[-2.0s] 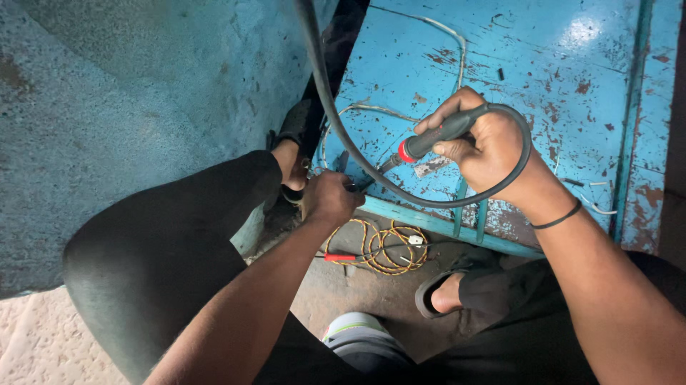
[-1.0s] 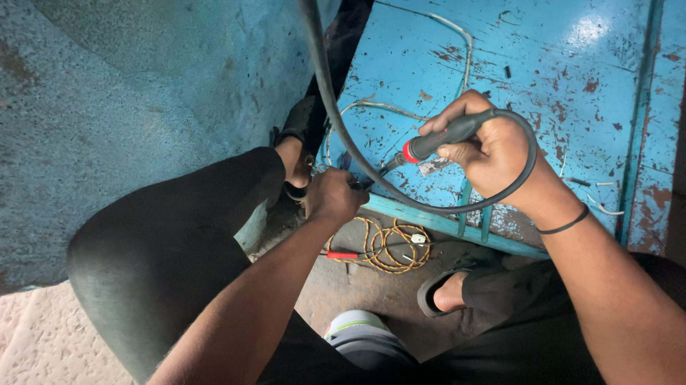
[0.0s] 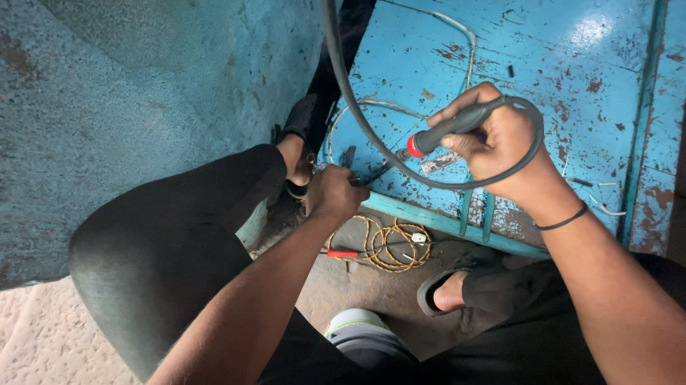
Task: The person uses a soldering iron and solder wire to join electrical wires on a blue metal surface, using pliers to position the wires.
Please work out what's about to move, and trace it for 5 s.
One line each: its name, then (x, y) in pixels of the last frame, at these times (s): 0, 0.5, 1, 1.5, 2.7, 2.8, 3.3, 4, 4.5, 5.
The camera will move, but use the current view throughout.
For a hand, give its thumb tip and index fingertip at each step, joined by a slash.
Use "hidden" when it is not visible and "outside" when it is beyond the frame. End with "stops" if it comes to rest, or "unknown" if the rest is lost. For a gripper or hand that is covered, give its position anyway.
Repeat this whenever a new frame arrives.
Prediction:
soldering iron with red collar: (427, 141) (432, 133) (444, 125) (487, 113) (559, 105) (554, 107) (544, 110) (560, 108) (539, 112) (573, 97)
thin black cable with stripped ends: (361, 183) (361, 183) (361, 181) (380, 186) (402, 196) (400, 198) (388, 201) (367, 199) (366, 199) (374, 191)
left hand: (369, 194)/(355, 187) (369, 194)/(354, 187) (363, 194)/(350, 183) (372, 191)/(368, 180) (380, 204)/(383, 197) (379, 205)/(382, 198) (370, 207)/(374, 200) (364, 207)/(359, 196) (366, 206)/(360, 197) (377, 199)/(367, 188)
right hand: (447, 136)/(453, 118) (453, 132)/(463, 111) (469, 125)/(480, 100) (523, 111)/(546, 86) (610, 87)/(636, 77) (597, 85)/(624, 74) (585, 85)/(597, 76) (605, 77)/(599, 78) (577, 85)/(580, 84) (616, 64)/(610, 69)

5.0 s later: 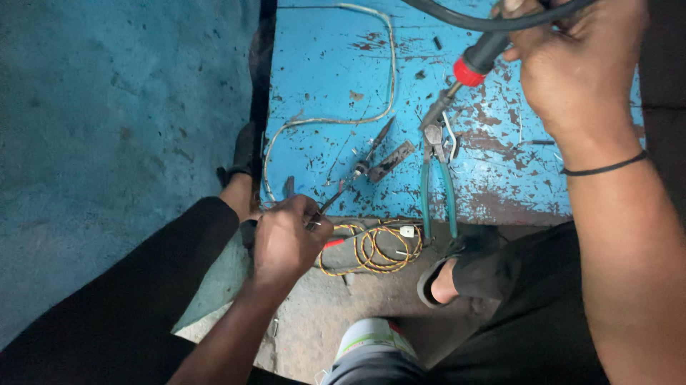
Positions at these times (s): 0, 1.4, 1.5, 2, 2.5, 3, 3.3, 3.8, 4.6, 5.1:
soldering iron with red collar: (478, 59) (519, 26) (519, 30) (511, 36) (474, 37) (438, 49) (427, 52) (423, 53) (488, 32) (407, 93)
thin black cable with stripped ends: (319, 212) (310, 204) (310, 204) (312, 202) (313, 199) (314, 200) (313, 200) (314, 199) (312, 197) (304, 188)
left hand: (325, 219)/(312, 210) (324, 208)/(310, 197) (325, 207)/(311, 196) (325, 205)/(312, 197) (327, 199)/(314, 191) (327, 201)/(312, 195) (326, 201)/(313, 195) (325, 199)/(313, 194) (327, 201)/(312, 191) (320, 190)/(311, 177)
right hand: (512, 6)/(508, 14) outside outside outside outside/(516, 5) outside/(487, 8) outside/(469, 15) outside/(462, 2) outside/(506, 5) (405, 109)/(383, 93)

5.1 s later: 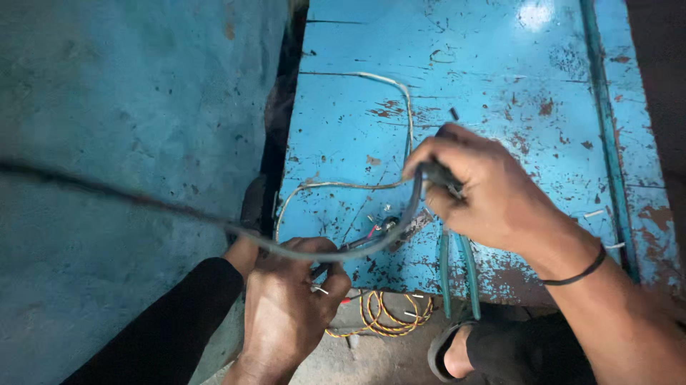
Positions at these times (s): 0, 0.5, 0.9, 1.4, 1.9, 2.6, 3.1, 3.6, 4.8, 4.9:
soldering iron with red collar: (437, 175) (412, 214) (407, 214) (410, 211) (409, 209) (390, 222) (387, 224) stops
left hand: (339, 269)/(330, 254) (337, 262)/(324, 243) (333, 260)/(322, 244) (331, 265)/(321, 254) (341, 271)/(327, 256) (352, 252)/(351, 242) (351, 257)/(350, 246) (359, 251)/(348, 240) (357, 250)/(351, 241) (358, 252)/(350, 248)
right hand: (433, 189)/(412, 173) (382, 243)/(375, 205) (388, 240)/(381, 207) (396, 232)/(393, 205) (398, 229)/(395, 202) (385, 243)/(387, 216) stops

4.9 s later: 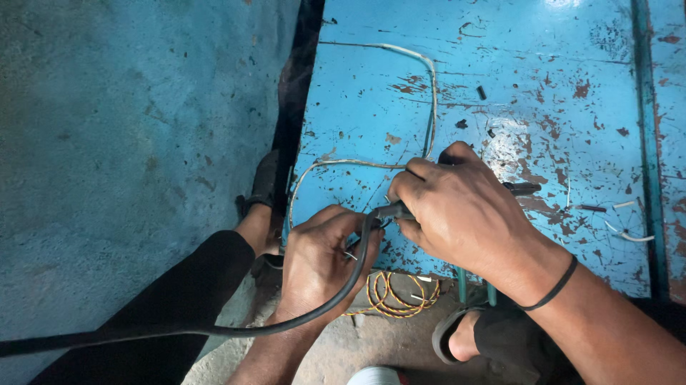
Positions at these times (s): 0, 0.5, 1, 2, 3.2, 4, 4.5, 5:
soldering iron with red collar: (402, 210) (402, 209) (401, 212) (397, 207) (461, 150) (478, 187) (455, 167) (437, 173)
thin black cable with stripped ends: (352, 243) (351, 241) (354, 242) (351, 244) (342, 238) (339, 224) (344, 236) (328, 243)
left hand: (376, 234)/(367, 230) (374, 236)/(370, 223) (378, 236)/(371, 228) (363, 245)/(360, 244) (349, 247)/(333, 235) (322, 248)/(320, 240) (364, 241)/(353, 245) (367, 239)/(367, 243)
right hand: (403, 228)/(403, 198) (401, 227)/(406, 199) (403, 229)/(402, 202) (401, 223)/(404, 199) (468, 173)/(465, 144) (496, 153)/(496, 129) (492, 123)/(512, 105) (459, 121)/(483, 126)

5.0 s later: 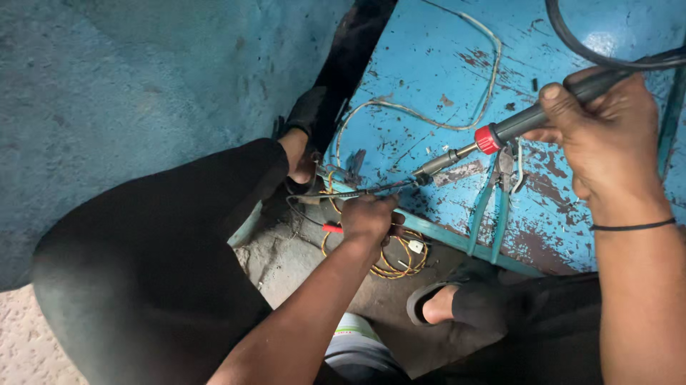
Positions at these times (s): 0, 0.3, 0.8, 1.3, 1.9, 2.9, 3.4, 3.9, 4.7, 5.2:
soldering iron with red collar: (504, 132) (529, 129) (594, 130) (597, 129) (592, 124) (499, 139) (478, 149) (480, 145) (473, 146) (469, 148)
flat rusty metal strip: (458, 173) (458, 173) (456, 179) (455, 197) (424, 219) (406, 191) stops
left hand: (397, 198)/(394, 203) (399, 206)/(397, 209) (437, 228)/(432, 233) (426, 222)/(422, 204) (415, 240)/(416, 249) (400, 216)/(402, 219) (377, 220)/(390, 220) (396, 210)/(394, 210) (388, 199)/(386, 206) (387, 198)/(388, 208)
right hand: (543, 86)/(559, 98) (581, 80)/(600, 79) (645, 105)/outside (641, 102)/outside (638, 103)/outside (525, 107)/(568, 90) (498, 119)/(532, 99) (507, 123)/(538, 93) (511, 131)/(531, 105) (506, 133)/(530, 105)

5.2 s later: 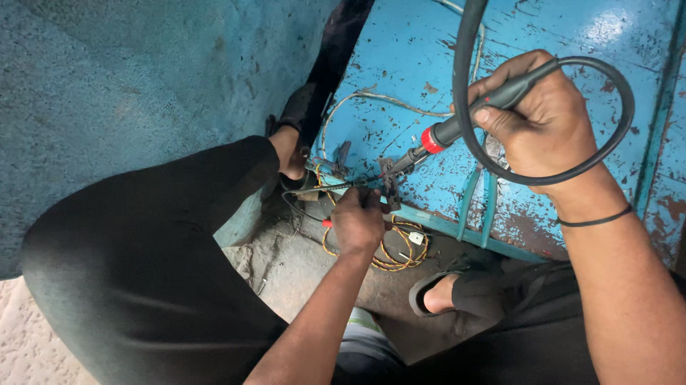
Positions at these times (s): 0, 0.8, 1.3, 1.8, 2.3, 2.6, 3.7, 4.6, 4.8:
thin black cable with stripped ends: (343, 186) (361, 191) stops
right hand: (480, 116)/(498, 86) (483, 111)/(499, 91) (490, 104)/(505, 86) (488, 101)/(501, 84) (484, 103)/(501, 86) (483, 102)/(497, 92) (476, 120)/(488, 93) stops

